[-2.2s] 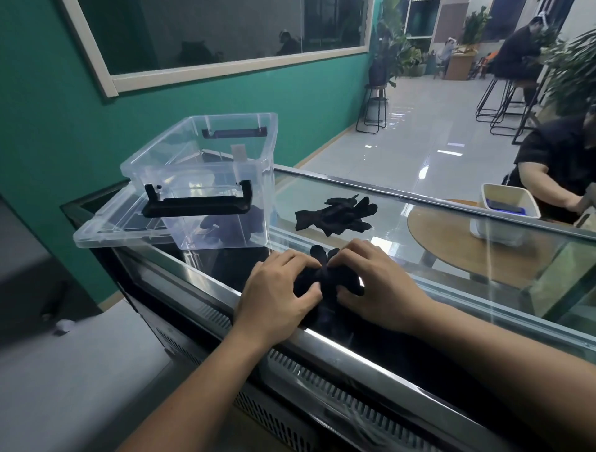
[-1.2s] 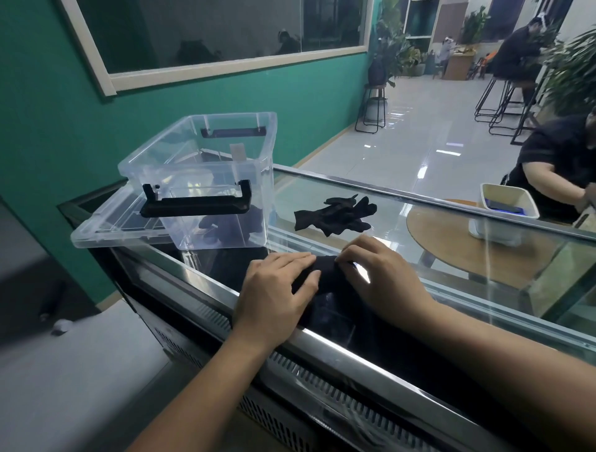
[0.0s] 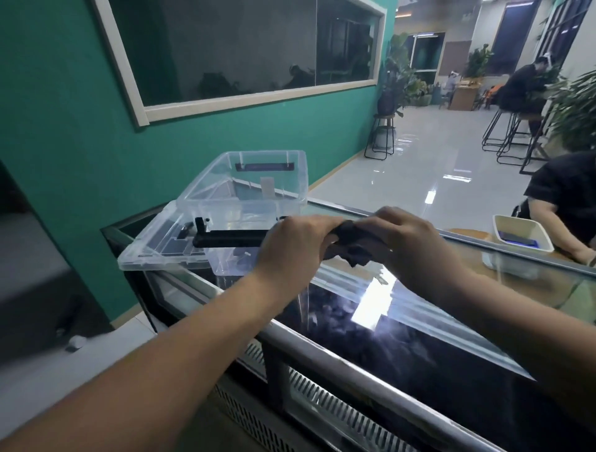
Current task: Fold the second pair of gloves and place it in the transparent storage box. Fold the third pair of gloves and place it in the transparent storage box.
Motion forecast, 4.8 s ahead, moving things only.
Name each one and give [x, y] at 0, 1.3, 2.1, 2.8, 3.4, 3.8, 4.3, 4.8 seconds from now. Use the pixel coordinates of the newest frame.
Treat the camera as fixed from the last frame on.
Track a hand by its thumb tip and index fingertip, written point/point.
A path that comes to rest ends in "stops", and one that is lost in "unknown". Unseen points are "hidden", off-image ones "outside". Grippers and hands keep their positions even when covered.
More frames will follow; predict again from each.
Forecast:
black glove: [355, 251] [355, 251] [364, 250] [360, 254] [358, 257] [357, 284] stops
left hand: [338, 230]/[349, 213] [266, 173]/[269, 174] [337, 262]/[345, 246] [332, 260]/[333, 259] [341, 261]/[336, 267] [355, 275]/[345, 290] [353, 287]/[354, 279] [353, 286]/[350, 261]
right hand: [361, 239]/[356, 225] [291, 179]/[291, 184] [390, 268]/[387, 254] [382, 269]/[391, 259] [365, 277]/[361, 264] [375, 269]/[377, 259] [377, 270]/[380, 262] [372, 269]/[372, 266]

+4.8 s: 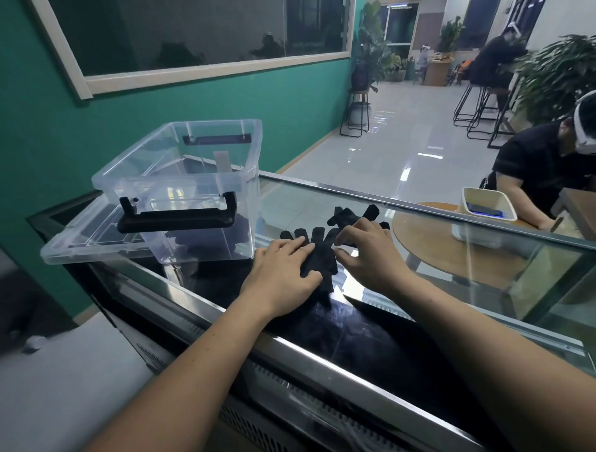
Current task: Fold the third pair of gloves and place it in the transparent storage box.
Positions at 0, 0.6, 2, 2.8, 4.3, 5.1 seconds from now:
black glove: [319, 261] [320, 265] [326, 269] [324, 289] stops
black glove: [354, 220] [354, 220] [355, 216] [329, 223] [318, 269] [328, 255]
left hand: [315, 267]/[312, 240] [315, 267]/[311, 243] [314, 259]/[320, 245] [318, 212]/[324, 204] [291, 261]/[293, 253] [355, 258]/[323, 258]
right hand: [336, 248]/[337, 244] [331, 251]/[317, 250] [370, 210]/[370, 215] [359, 203]/[362, 222] [351, 210]/[316, 236] [353, 211]/[318, 237]

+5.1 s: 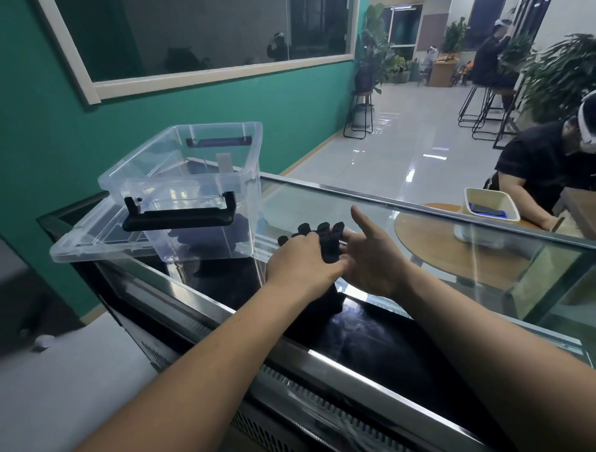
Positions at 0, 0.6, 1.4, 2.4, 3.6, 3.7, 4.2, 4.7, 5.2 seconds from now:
black glove: [326, 253] [326, 250] [311, 235] [317, 247] [317, 259] [317, 260] [308, 265] stops
left hand: [352, 256]/[320, 256] [328, 251]/[319, 259] [290, 213]/[301, 220] [292, 270]/[302, 264] [312, 274]/[306, 249] [313, 272]/[305, 245] [311, 271]/[284, 237] [299, 266]/[296, 248] [296, 265]/[286, 253]
right hand: [350, 210]/[316, 236] [346, 206]/[317, 229] [340, 202]/[298, 237] [347, 202]/[307, 234] [347, 210]/[316, 226] [351, 210]/[327, 221] [329, 251]/[332, 218] [337, 243]/[339, 227] [338, 241]/[342, 232]

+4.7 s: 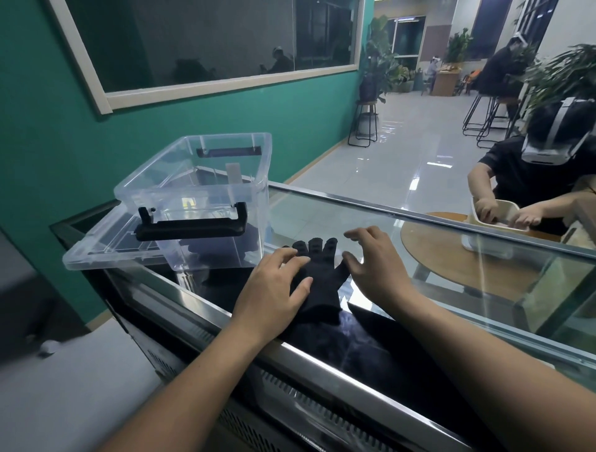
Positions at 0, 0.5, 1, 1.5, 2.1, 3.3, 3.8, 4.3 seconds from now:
left hand: [308, 277]/[305, 258] [306, 276]/[295, 264] [331, 311]/[324, 298] [323, 310]/[319, 295] [317, 295]/[316, 284] [319, 296]/[316, 282] [309, 274]/[308, 274] [308, 272]/[305, 277]
right hand: [346, 254]/[348, 238] [347, 251]/[351, 243] [325, 264]/[318, 248] [325, 273]/[320, 267] [326, 290]/[325, 281] [330, 290]/[331, 286] [327, 279]/[328, 275] [334, 276]/[334, 276]

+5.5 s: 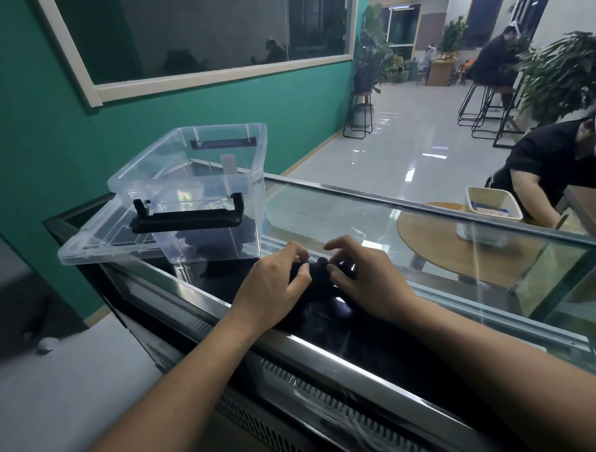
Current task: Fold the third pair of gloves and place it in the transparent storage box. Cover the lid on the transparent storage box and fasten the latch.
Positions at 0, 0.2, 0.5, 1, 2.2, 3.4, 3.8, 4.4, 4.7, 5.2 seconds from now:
black glove: [318, 276] [316, 274] [314, 270] [315, 273] [216, 142] hidden hidden hidden hidden hidden
black glove: [319, 276] [317, 274] [315, 270] [316, 272] [218, 139] hidden hidden hidden hidden hidden
clear plastic lid with black handle: [119, 229] [119, 229] [119, 229] [119, 229] [119, 229] [119, 229] [119, 229] [127, 212] [84, 192] [51, 111]
left hand: [304, 264]/[305, 261] [300, 258]/[301, 264] [299, 258]/[298, 258] [300, 283]/[310, 258] [194, 133]/[210, 117] [96, 178]/[99, 174] [122, 241]/[115, 234] [76, 247]/[73, 254] [19, 229]/[21, 232] outside
right hand: [331, 268]/[327, 251] [331, 264]/[334, 259] [332, 268]/[331, 265] [330, 282]/[317, 266] [236, 131]/[230, 124] [166, 153]/[165, 159] [140, 165]/[159, 179] [144, 165]/[163, 183] [141, 165]/[153, 179] [114, 112]/[133, 138]

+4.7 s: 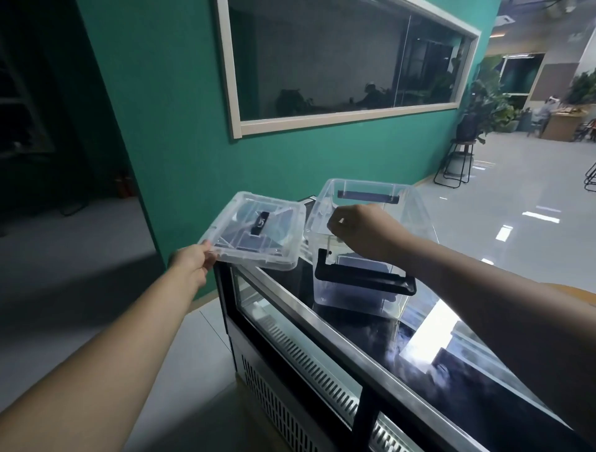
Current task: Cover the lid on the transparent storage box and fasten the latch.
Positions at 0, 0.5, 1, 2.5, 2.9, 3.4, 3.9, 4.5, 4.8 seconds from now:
clear plastic lid with black handle: [260, 225] [275, 169] [353, 176] [378, 208] [377, 207] [378, 210] [378, 217] [373, 214] [371, 215]
transparent storage box with black latches: [369, 252] [369, 252] [369, 252] [369, 252] [369, 252] [369, 258] [374, 263] [375, 259] [371, 259]
left hand: [210, 245]/[211, 247] [214, 198]/[217, 201] [297, 196]/[296, 201] [322, 233]/[319, 229] [308, 211]/[309, 235] [340, 268]/[345, 279] [278, 225]/[293, 231] [302, 224]/[301, 220] [306, 224]/[301, 220]
right hand: [333, 222]/[335, 233] [326, 178]/[329, 198] [402, 185]/[404, 203] [425, 233]/[430, 242] [438, 209]/[432, 227] [425, 218]/[426, 229] [385, 240]/[386, 260] [435, 238]/[400, 281] [499, 223]/[470, 261]

